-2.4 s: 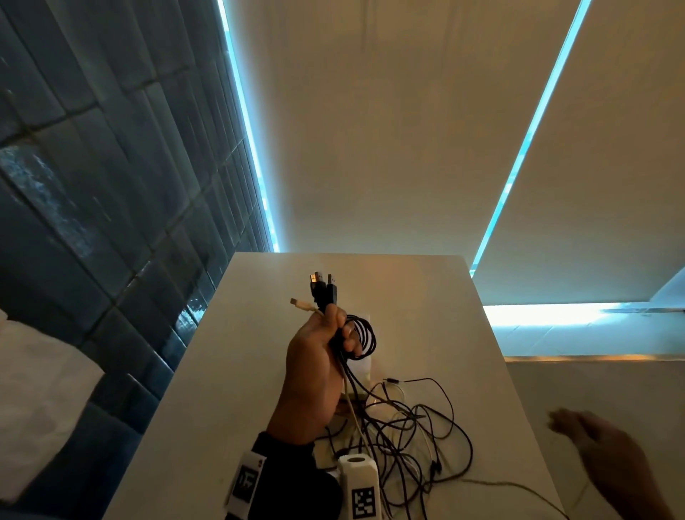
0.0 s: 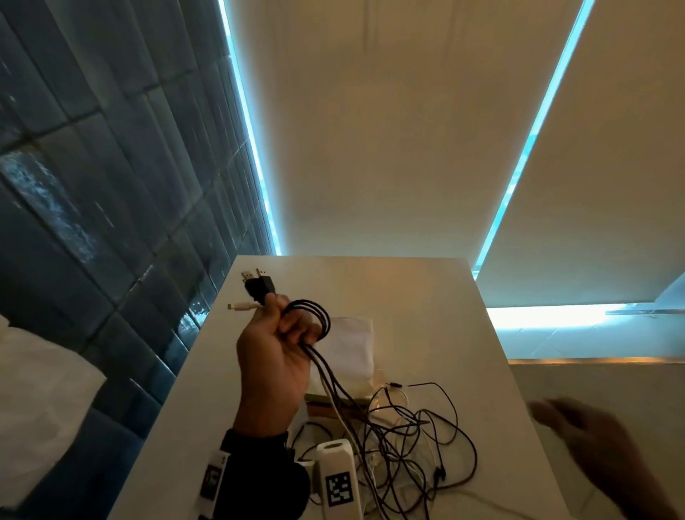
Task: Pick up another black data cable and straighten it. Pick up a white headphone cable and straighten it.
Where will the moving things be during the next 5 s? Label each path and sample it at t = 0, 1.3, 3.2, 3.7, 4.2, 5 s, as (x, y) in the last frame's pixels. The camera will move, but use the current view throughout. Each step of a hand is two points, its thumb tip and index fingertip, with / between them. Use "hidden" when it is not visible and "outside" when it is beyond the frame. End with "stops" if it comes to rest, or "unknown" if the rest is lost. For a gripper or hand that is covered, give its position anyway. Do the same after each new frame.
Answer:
bunch of black and white USB cables: hidden (305, 349) hidden hidden hidden (340, 387)

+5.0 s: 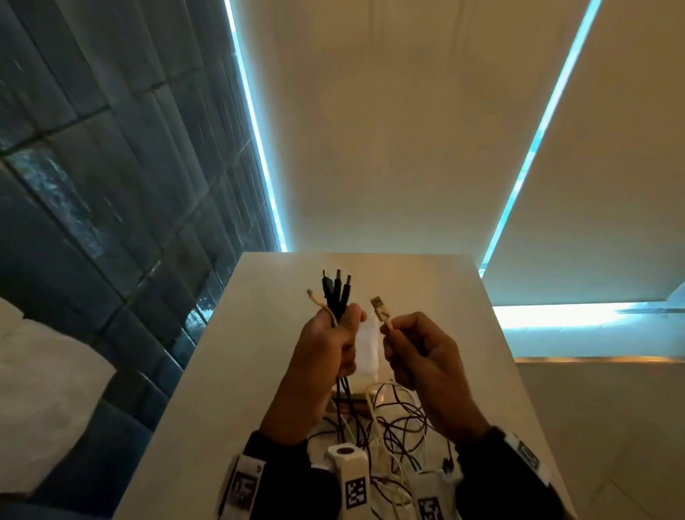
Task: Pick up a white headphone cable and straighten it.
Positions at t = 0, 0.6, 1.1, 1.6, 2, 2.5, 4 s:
bunch of black and white USB cables: (341, 377) (355, 371) (331, 366) (318, 370) (313, 377) (330, 352) (302, 352)
white USB data cable: (386, 322) (360, 342) (344, 358) (343, 375) (369, 310) (348, 347) (435, 396)
left hand: (352, 305)/(364, 320) (360, 302)/(373, 324) (314, 296)/(329, 321) (302, 290)/(317, 320) (306, 300)/(321, 323) (305, 286)/(318, 309) (288, 283)/(300, 306)
right hand: (392, 334)/(385, 338) (372, 327)/(367, 340) (348, 357)/(349, 377) (350, 382)/(352, 398) (375, 320)/(373, 330) (356, 350)/(359, 372) (540, 455)/(549, 484)

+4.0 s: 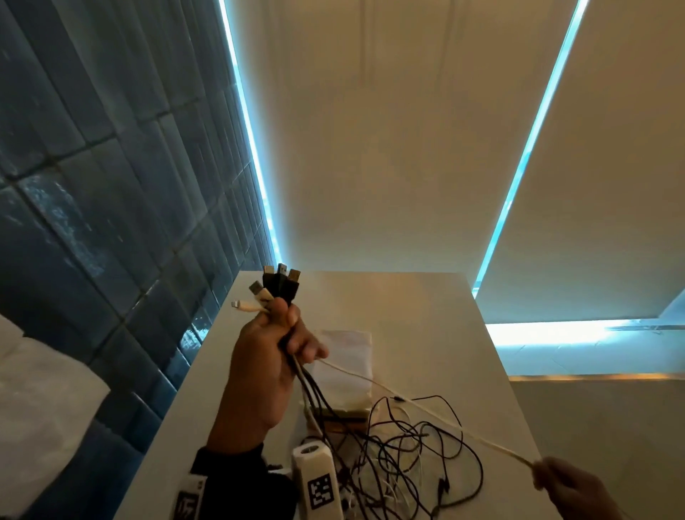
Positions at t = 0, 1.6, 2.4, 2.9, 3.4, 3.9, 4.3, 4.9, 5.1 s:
bunch of black and white USB cables: (298, 367) (351, 387) (348, 385) (363, 375) (364, 380) (350, 367) (341, 373) (337, 383) (339, 385)
white USB data cable: (428, 411) (379, 438) hidden hidden hidden hidden hidden hidden hidden
thin black headphone cable: (456, 416) (456, 416) (438, 402) (382, 371) (378, 377) (366, 366) (368, 398) (378, 373) (376, 340)
left hand: (284, 299)/(296, 321) (336, 309)/(352, 321) (340, 316)/(358, 327) (363, 323)/(379, 331) (363, 315)/(368, 318) (327, 304)/(346, 316) (312, 300)/(328, 317) (318, 306)/(334, 324) (325, 314)/(347, 320)
right hand: (536, 472)/(545, 501) (489, 468)/(510, 500) (437, 400)/(440, 401) (378, 347)/(373, 351) (367, 351)/(357, 339) (369, 365)/(367, 379) (355, 408)/(355, 424) (381, 378)/(379, 393) (378, 342)/(378, 359)

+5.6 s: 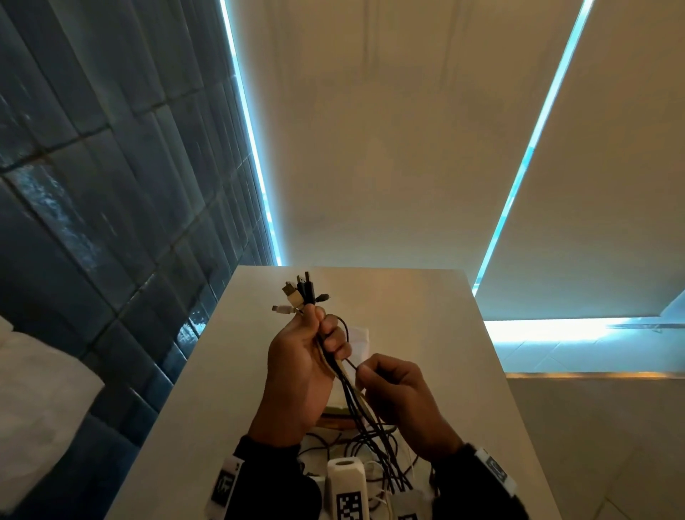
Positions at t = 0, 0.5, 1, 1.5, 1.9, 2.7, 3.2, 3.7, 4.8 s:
bunch of black and white USB cables: (335, 368) (326, 377) (313, 378) (310, 372) (314, 372) (299, 382) (298, 381) (304, 373) (297, 379)
thin black headphone cable: (355, 368) (349, 394) (352, 391) (327, 341) (333, 372) (335, 410) (326, 350) (325, 369) (339, 348)
left hand: (314, 304)/(321, 321) (308, 306)/(316, 324) (299, 310)/(306, 326) (292, 313)/(306, 317) (288, 305)/(297, 315) (286, 311)/(294, 327) (289, 322)/(306, 329) (279, 309)/(290, 321) (284, 317)/(293, 326)
right hand: (360, 370)/(363, 389) (353, 398)/(353, 413) (355, 392)/(357, 409) (331, 336)/(328, 356) (337, 371)/(338, 388) (345, 416)/(344, 432) (325, 328)/(324, 340) (332, 369)/(329, 383) (347, 351)/(346, 362)

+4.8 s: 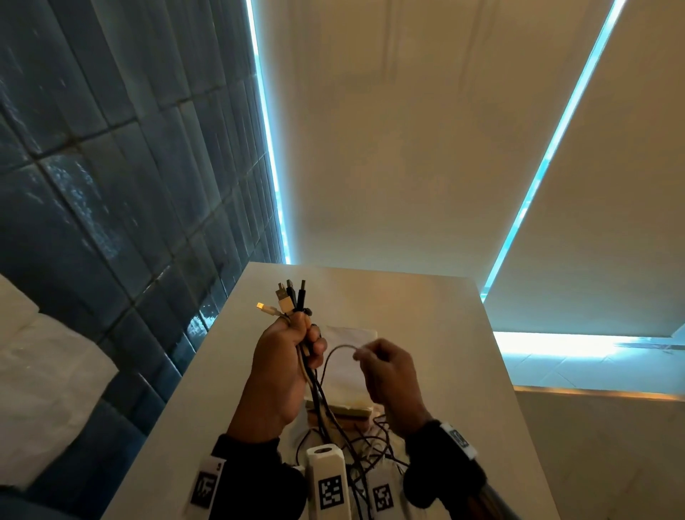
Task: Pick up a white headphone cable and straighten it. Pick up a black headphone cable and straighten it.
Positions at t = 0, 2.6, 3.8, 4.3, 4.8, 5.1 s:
bunch of black and white USB cables: (310, 375) hidden (346, 362) (343, 369) (324, 375) (323, 374)
thin black headphone cable: (352, 347) hidden (389, 400) (372, 401) hidden hidden

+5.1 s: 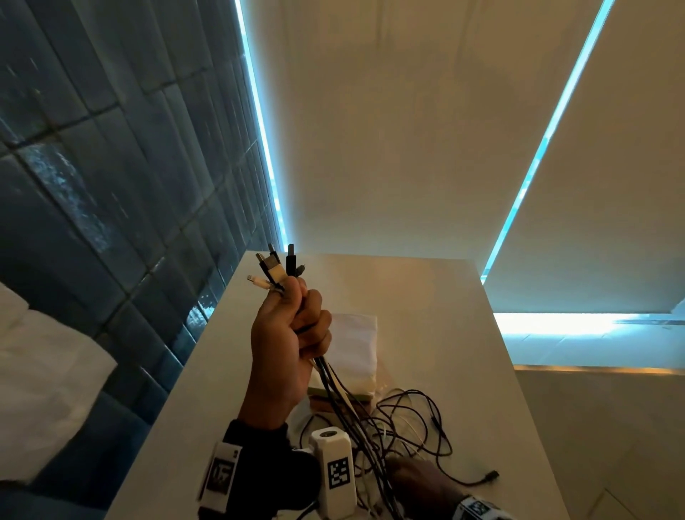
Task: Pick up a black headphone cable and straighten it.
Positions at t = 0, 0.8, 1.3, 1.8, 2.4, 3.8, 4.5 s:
bunch of black and white USB cables: (320, 362) (344, 369) (339, 372) (336, 355) (321, 356) (321, 361) (297, 364)
thin white USB cable: hidden (379, 386) (374, 391) (348, 335) (347, 383) (355, 375) (330, 412)
left hand: (292, 278)/(300, 306) (361, 291)/(366, 301) (357, 293)/(363, 308) (319, 281)/(337, 303) (305, 284)/(320, 296) (307, 287)/(313, 302) (291, 287)/(296, 308)
right hand: (383, 479)/(385, 474) (371, 302)/(360, 318) (361, 313)/(358, 328) (354, 332)/(351, 353) (349, 383)/(349, 402) (363, 375)/(366, 398) (429, 395)/(429, 417)

